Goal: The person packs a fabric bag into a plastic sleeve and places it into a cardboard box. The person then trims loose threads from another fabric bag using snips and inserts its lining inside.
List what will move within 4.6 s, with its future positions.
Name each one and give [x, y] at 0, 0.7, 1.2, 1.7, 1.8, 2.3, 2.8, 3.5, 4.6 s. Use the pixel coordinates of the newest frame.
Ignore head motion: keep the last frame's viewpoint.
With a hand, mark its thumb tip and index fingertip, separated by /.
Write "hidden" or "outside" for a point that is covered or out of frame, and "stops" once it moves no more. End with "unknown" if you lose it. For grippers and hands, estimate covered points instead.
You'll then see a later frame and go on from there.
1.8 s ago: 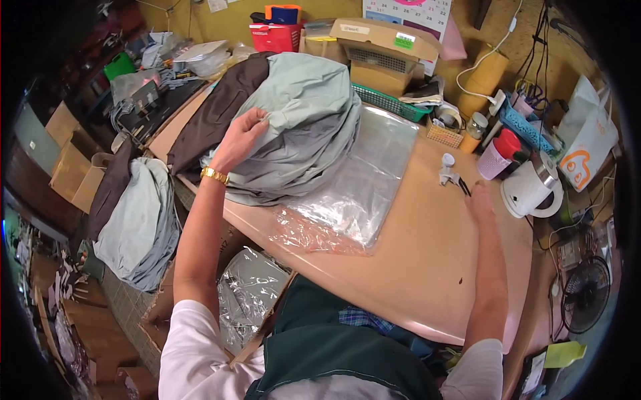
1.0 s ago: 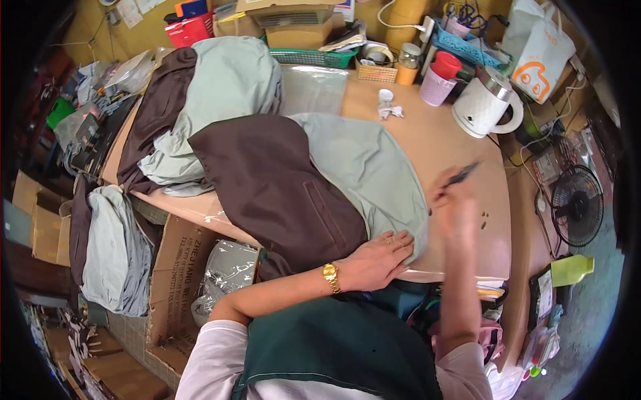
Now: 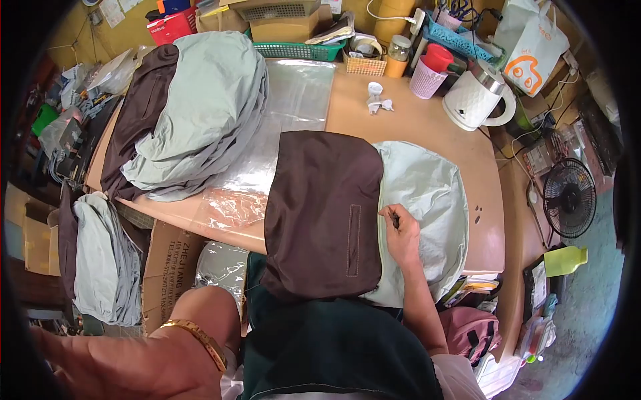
grey-green fabric bag with brown lining: [369, 218] [405, 221] [391, 238] [368, 255] [374, 254] [394, 244] [403, 246] [402, 245] [410, 228]
black thread snips: [395, 218] [402, 146] [369, 174] [362, 189] [350, 207] [387, 175] [364, 178] [367, 177] [434, 167]
right hand: [386, 212]/[387, 212] [388, 145]/[387, 142] [349, 174]/[356, 170] [338, 191]/[342, 188] [328, 209]/[329, 201] [374, 185]/[383, 167] [377, 190]/[379, 173] [377, 185]/[383, 175] [411, 160]/[417, 170]

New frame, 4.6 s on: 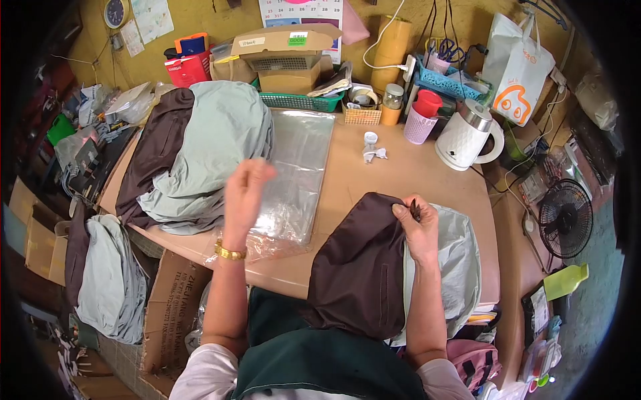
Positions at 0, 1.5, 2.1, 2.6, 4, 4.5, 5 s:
grey-green fabric bag with brown lining: [393, 265] [385, 277] [385, 276] [386, 271] [383, 275] [385, 271] [379, 269]
black thread snips: [415, 210] [366, 207] [383, 206] [394, 211] [359, 213] [382, 196] [395, 199]
left hand: [273, 169]/[274, 170] [333, 202]/[338, 212] [338, 205]/[340, 220] [354, 215]/[351, 208] [325, 207]/[326, 213] [313, 208]/[315, 218] [330, 203]/[329, 206]
right hand: [393, 206]/[399, 214] [369, 215]/[379, 219] [372, 204]/[392, 215] [372, 205]/[383, 218] [360, 219]/[367, 208] [361, 200]/[359, 193] [372, 196]/[375, 200]

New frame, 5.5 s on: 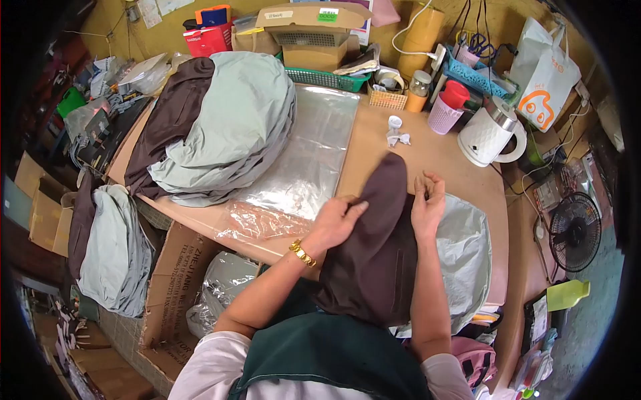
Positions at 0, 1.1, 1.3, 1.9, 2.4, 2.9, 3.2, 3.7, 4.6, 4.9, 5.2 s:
grey-green fabric bag with brown lining: [399, 255] [416, 258] [413, 260] [413, 260] [416, 254] [412, 258] [410, 259] [409, 257] [412, 258] [416, 255] [417, 254]
black thread snips: [426, 190] [422, 196] [380, 204] [401, 182] [411, 183] [372, 207] [368, 209] [371, 211] [408, 195] [411, 189] [413, 186]
left hand: [370, 209]/[368, 212] [348, 204]/[346, 216] [344, 202]/[344, 214] [353, 190]/[352, 196] [350, 204]/[344, 218] [347, 202]/[343, 217] [348, 204]/[344, 216] [348, 203]/[344, 216] [347, 194]/[343, 198] [361, 227]/[349, 233] [363, 188]/[353, 183]
right hand: [416, 181]/[425, 175] [415, 197]/[424, 184] [381, 211]/[384, 192] [390, 186]/[407, 176] [402, 181]/[411, 179] [373, 214]/[381, 199] [366, 213]/[375, 199] [371, 214]/[380, 199] [393, 197]/[410, 188] [409, 191]/[416, 187] [411, 189]/[416, 186]

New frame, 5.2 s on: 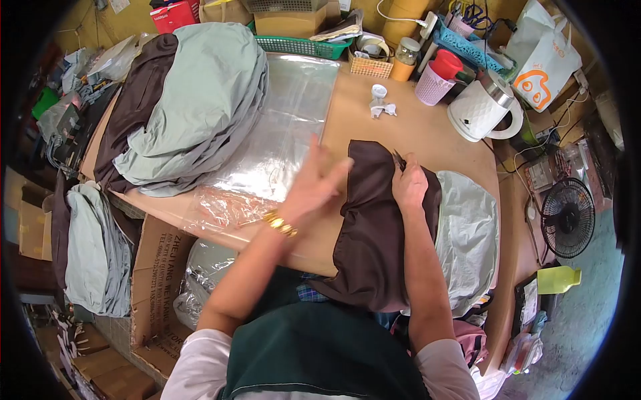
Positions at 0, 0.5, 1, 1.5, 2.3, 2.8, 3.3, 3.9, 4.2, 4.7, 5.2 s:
grey-green fabric bag with brown lining: [406, 236] [405, 236] [400, 241] [399, 240] [418, 217] [419, 227] [408, 225] [397, 228] [396, 228] [414, 206] [410, 211]
black thread snips: [401, 162] [392, 165] [354, 187] [353, 187] [408, 159] [395, 202] [386, 200] [333, 242] [334, 237] [398, 194] [366, 231]
left hand: [344, 166]/[333, 160] [326, 180]/[320, 196] [327, 178]/[322, 195] [324, 177]/[320, 195] [303, 234]/[292, 242] [366, 230]/[349, 204] [311, 235]/[313, 249] [302, 232]/[310, 242] [296, 236]/[302, 245] [322, 261]/[311, 272] [270, 237]/[266, 251]
right hand: [398, 165]/[403, 162] [384, 165]/[394, 156] [349, 193]/[358, 180] [348, 194]/[359, 178] [402, 158]/[413, 157] [396, 204]/[397, 196] [374, 200]/[384, 189] [333, 247]/[343, 236] [331, 248]/[341, 233] [385, 194]/[400, 179] [354, 233]/[365, 216]

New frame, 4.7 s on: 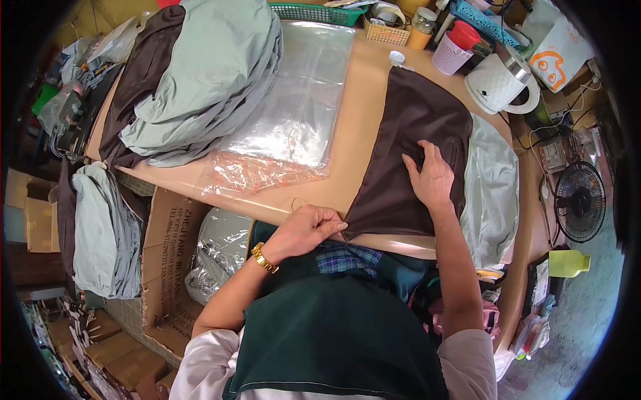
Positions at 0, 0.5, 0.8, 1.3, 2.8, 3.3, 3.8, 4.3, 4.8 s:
black thread snips: [421, 158] [390, 194] [397, 191] [361, 213] [391, 180] [398, 179] [402, 175] [390, 195] [358, 197]
left hand: [345, 225]/[333, 237] [291, 200]/[286, 216] [302, 183]/[308, 200] [292, 189]/[307, 206] [369, 229]/[363, 207] [347, 198]/[351, 194] [331, 186]/[339, 191] [335, 190]/[340, 198] [338, 194]/[341, 202]
right hand: [407, 158]/[423, 143] [377, 197]/[389, 178] [383, 197]/[390, 180] [362, 221]/[371, 206] [380, 171]/[392, 175] [389, 169]/[399, 176] [388, 169]/[399, 174] [381, 197]/[387, 178] [370, 204]/[369, 194]

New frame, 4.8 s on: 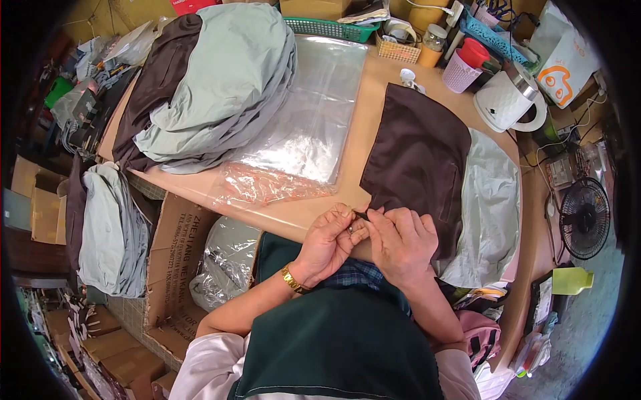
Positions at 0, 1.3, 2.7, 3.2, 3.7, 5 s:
grey-green fabric bag with brown lining: [444, 185] [435, 200] [457, 214] outside [361, 155] [370, 163]
black thread snips: [364, 215] [437, 186] [453, 113] stops
left hand: [345, 210]/[348, 218] [306, 224]/[311, 213] [371, 270]/[363, 266] unknown
right hand: [375, 222]/[375, 212] [428, 197]/[431, 173] [514, 101]/[508, 100] unknown

